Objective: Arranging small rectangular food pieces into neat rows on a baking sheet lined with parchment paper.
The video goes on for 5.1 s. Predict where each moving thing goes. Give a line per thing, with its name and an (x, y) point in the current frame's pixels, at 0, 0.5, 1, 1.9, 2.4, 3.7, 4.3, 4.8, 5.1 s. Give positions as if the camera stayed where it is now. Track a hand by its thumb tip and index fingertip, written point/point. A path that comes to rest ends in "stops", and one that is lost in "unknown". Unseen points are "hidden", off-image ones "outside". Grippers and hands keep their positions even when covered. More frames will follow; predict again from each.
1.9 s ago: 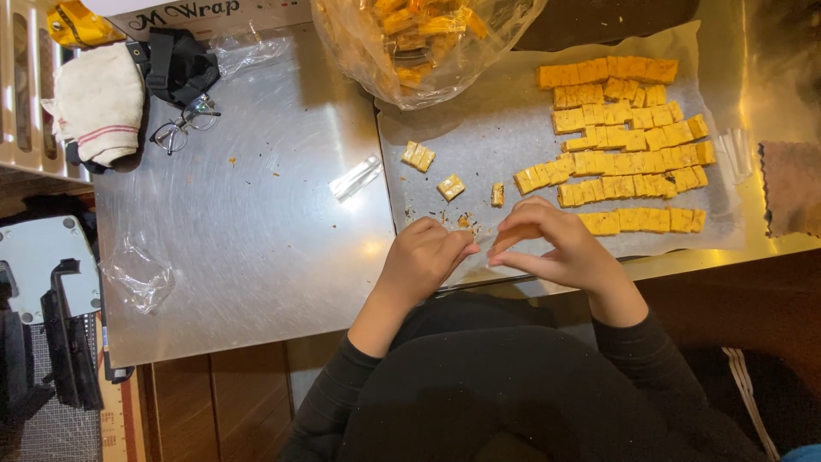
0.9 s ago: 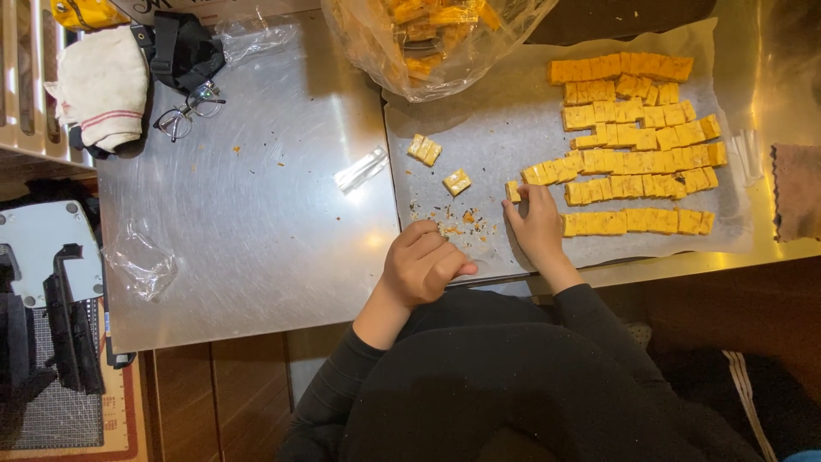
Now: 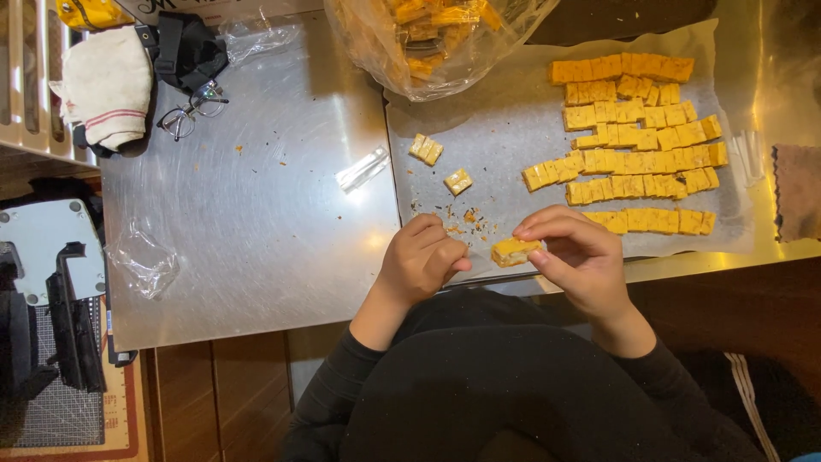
yellow nougat piece: (514, 250) (520, 263) (506, 258) (493, 251) (490, 247) hidden hidden hidden hidden
small clear plastic wrapper: (478, 262) (489, 267) (494, 260) (493, 250) (491, 244) hidden hidden hidden hidden
small clear plastic wrapper: hidden hidden hidden hidden hidden (475, 195) (499, 204) (506, 223) (502, 252)
left hand: (474, 265)/(460, 253) (484, 269)/(472, 255) (496, 253)/(475, 254) (489, 226)/(490, 236) (489, 226)/(488, 231) (457, 209)/(452, 177) (498, 213)/(485, 190) (500, 234)/(509, 223) (498, 255)/(504, 248)
right hand: (526, 253)/(523, 238) (532, 264)/(523, 259) (526, 265)/(502, 251) (515, 266)/(504, 241) (506, 253)/(501, 243) (493, 179)/(489, 171) (515, 211)/(525, 184) (501, 242)/(494, 236) (503, 257)/(497, 261)

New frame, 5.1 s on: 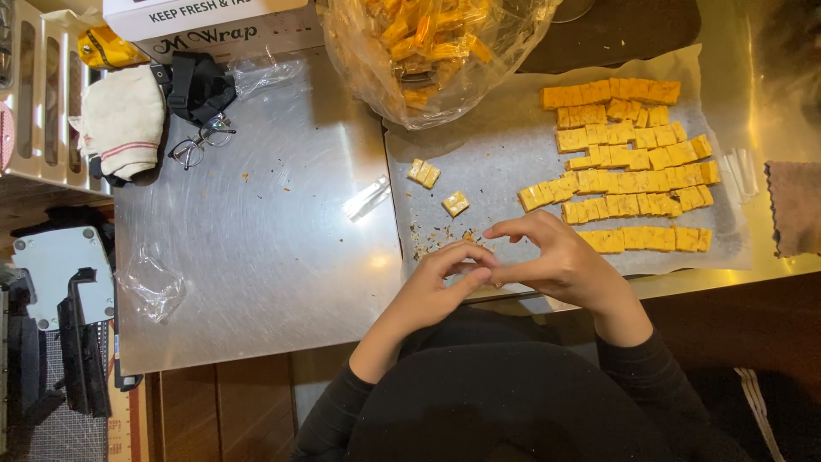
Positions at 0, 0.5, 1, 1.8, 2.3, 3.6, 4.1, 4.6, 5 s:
yellow nougat piece: (460, 201) (460, 201) (459, 202) (465, 207) (462, 201) (496, 175) (499, 185) (505, 180) (500, 168)
yellow nougat piece: (452, 207) (452, 207) (450, 208) (456, 206) (458, 208) (474, 215) stops
small clear plastic wrapper: (494, 268) (478, 264) (455, 253) (434, 243) (435, 241) (434, 242) (440, 247) (447, 247) (456, 248)
left hand: (490, 271)/(496, 264) (473, 262)/(467, 257) (447, 258)/(438, 258) (425, 243)/(419, 247) (426, 244)/(419, 248) (424, 246)/(419, 248) (432, 249)/(426, 250) (438, 248)/(432, 250) (447, 252)/(438, 253)
right hand: (495, 273)/(489, 276) (483, 282)/(477, 272) (444, 227)/(464, 198) (455, 220)/(466, 199) (461, 216)/(462, 194) (489, 193)/(495, 165) (490, 201)/(495, 180) (511, 191)/(525, 173) (500, 178)/(508, 166)

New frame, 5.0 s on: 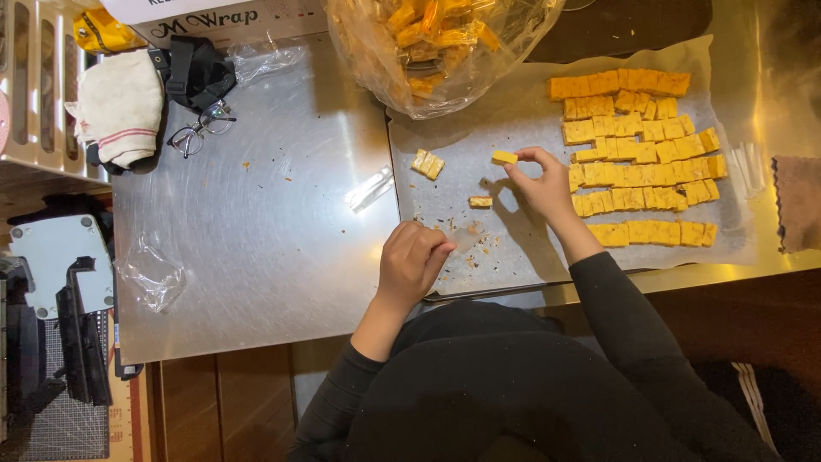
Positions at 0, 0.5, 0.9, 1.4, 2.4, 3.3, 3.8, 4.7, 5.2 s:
yellow nougat piece: (505, 158) (511, 222) (509, 246) (497, 255) (486, 249) (492, 260) (486, 251) outside hidden
small clear plastic wrapper: (462, 239) (473, 248) (468, 269) (463, 280) (480, 253) (489, 262) (487, 251) outside hidden
left hand: (453, 242)/(444, 243) (465, 247)/(469, 258) (466, 259)/(467, 278) (472, 255)/(485, 274) (474, 250)/(467, 250) (490, 270)/(484, 230) (486, 264)/(476, 227) (374, 205)/(374, 187) (400, 203)/(403, 185)
right hand: (505, 168)/(513, 156) (516, 232)/(518, 208) (516, 255)/(511, 236) (510, 253)/(497, 240) (503, 260)/(496, 240) (506, 264)/(517, 260) (513, 239)/(532, 235) outside (440, 168)/(433, 134)

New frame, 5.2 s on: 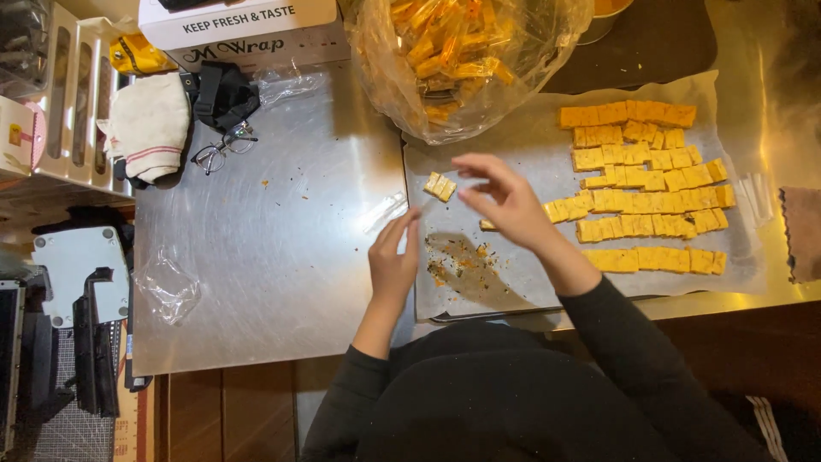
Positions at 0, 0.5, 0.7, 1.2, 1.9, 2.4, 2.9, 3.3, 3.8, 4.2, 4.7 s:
small clear plastic wrapper: (427, 207) (509, 228) (505, 231) (476, 228) (489, 239) (500, 249) (506, 253) (503, 267) (497, 270) (488, 262) (482, 271)
left hand: (416, 226)/(419, 209) (500, 249)/(486, 220) (503, 251)/(482, 223) (474, 242)/(472, 233) (480, 249)/(479, 234) (493, 256)/(493, 252) (501, 261)/(496, 256) (501, 279)/(509, 261) (500, 275)/(489, 273) (483, 256)/(480, 255) (461, 270)/(473, 261)
right hand: (457, 195)/(451, 163) (521, 229)/(528, 211) (516, 240)/(524, 212) (488, 245)/(494, 242) (501, 246)/(500, 232) (511, 242)/(509, 233) (519, 248)/(512, 256) (506, 271)/(501, 270) (496, 288)/(498, 283) (493, 264)/(494, 266) (494, 230)/(491, 221)

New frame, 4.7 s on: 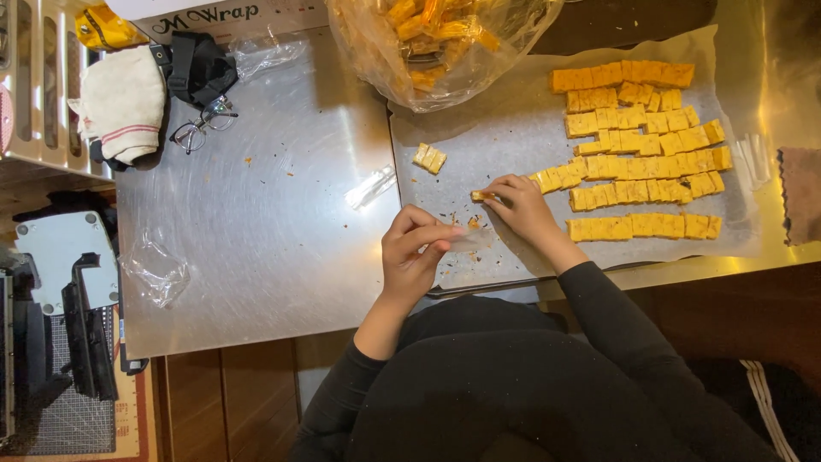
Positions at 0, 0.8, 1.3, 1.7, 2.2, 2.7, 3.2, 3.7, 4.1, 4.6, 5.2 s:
yellow nougat piece: (481, 195) (523, 196) (507, 231) (504, 223) (489, 230) (458, 223) (491, 126) (472, 43) hidden hidden hidden
small clear plastic wrapper: (470, 239) (465, 232) (472, 229) (479, 228) (469, 230) (460, 223) (494, 124) (473, 44) hidden hidden hidden
small clear plastic wrapper: hidden hidden hidden hidden hidden hidden hidden hidden (374, 186) (467, 205) (483, 210)
left hand: (448, 238)/(460, 229) (440, 235)/(449, 219) (451, 233)/(461, 218) (454, 235)/(466, 221) (466, 232)/(448, 195) (475, 224)/(444, 185) (375, 194)/(368, 179) (373, 202)/(368, 186) (361, 201)/(362, 193) (456, 211)/(412, 171) (477, 220)/(453, 204)
right hand: (486, 201)/(483, 192) (522, 212)/(531, 185) (518, 239)/(516, 226) (517, 227)/(509, 215) (507, 238)/(503, 200) (475, 249)/(478, 221) (506, 124)/(509, 121) (464, 56)/(468, 29) (457, 203)/(454, 190) (467, 216)/(480, 191) (491, 209)/(485, 199)

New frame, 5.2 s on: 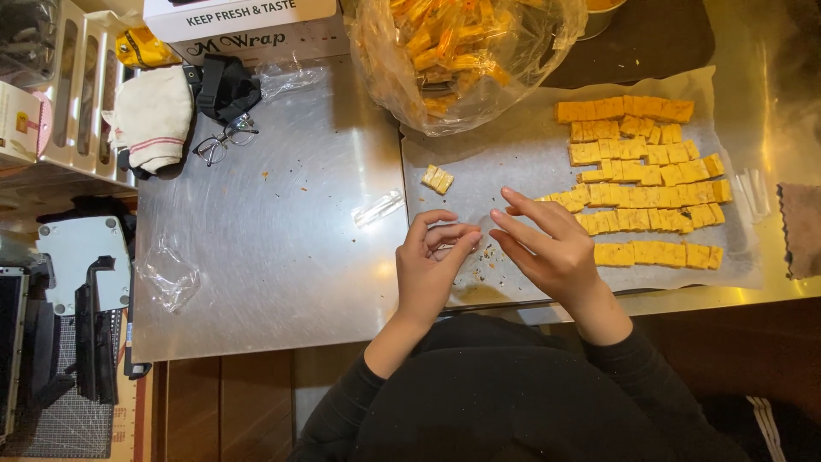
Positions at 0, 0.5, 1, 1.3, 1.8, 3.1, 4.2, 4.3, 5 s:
yellow nougat piece: (445, 184) (445, 184) (445, 184) (445, 184) (445, 184) (450, 190) (518, 216) (527, 245) (522, 248)
small clear plastic wrapper: (486, 228) (489, 246) (491, 240) (482, 252) (472, 247) (436, 241) (459, 249) (476, 255) (487, 264)
left hand: (480, 237)/(458, 221) (489, 257)/(484, 254) (484, 247)/(489, 235) (472, 252)/(485, 248) (471, 244)/(465, 244) (428, 250)/(420, 252) (458, 260)/(446, 256) (466, 261)/(456, 258) (476, 267)/(469, 263)
right hand: (494, 228)/(488, 217) (497, 258)/(497, 251) (490, 263)/(472, 241) (487, 259)/(470, 253) (475, 254)/(470, 254) (441, 201)/(451, 165) (525, 217)/(520, 200) (534, 243)/(526, 227) (527, 258)/(516, 243)

